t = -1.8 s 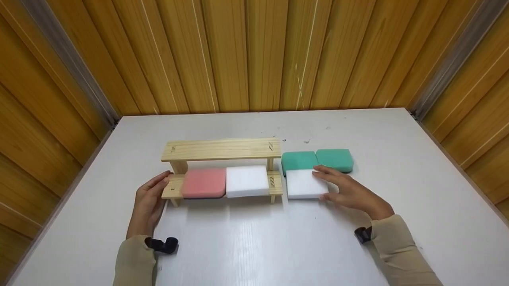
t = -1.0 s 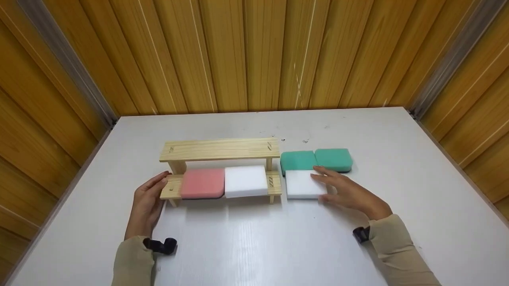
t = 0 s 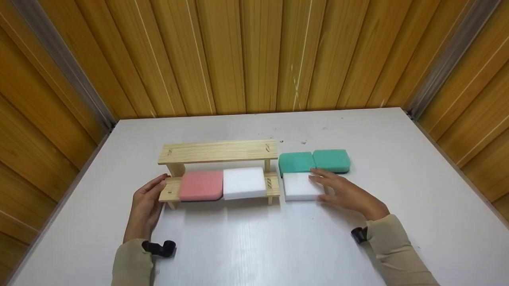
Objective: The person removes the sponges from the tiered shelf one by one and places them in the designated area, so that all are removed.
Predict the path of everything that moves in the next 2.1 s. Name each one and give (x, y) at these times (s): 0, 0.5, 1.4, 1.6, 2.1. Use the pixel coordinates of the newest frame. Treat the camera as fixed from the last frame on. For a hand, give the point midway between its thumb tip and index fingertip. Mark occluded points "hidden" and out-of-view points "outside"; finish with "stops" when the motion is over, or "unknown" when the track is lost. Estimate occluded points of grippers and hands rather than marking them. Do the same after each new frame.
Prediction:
right hand: (318, 191) (318, 185) (315, 175) (313, 174) (304, 173)

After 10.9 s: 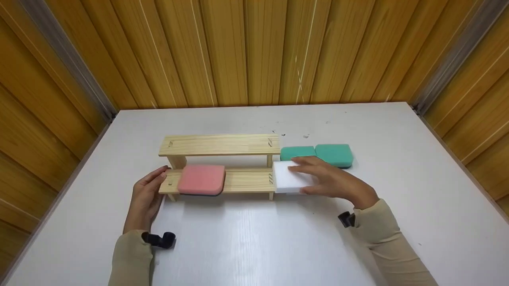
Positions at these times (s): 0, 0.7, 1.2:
white sponge: (293, 176) (301, 176) (308, 177)
right hand: (300, 184) (309, 183) (316, 185)

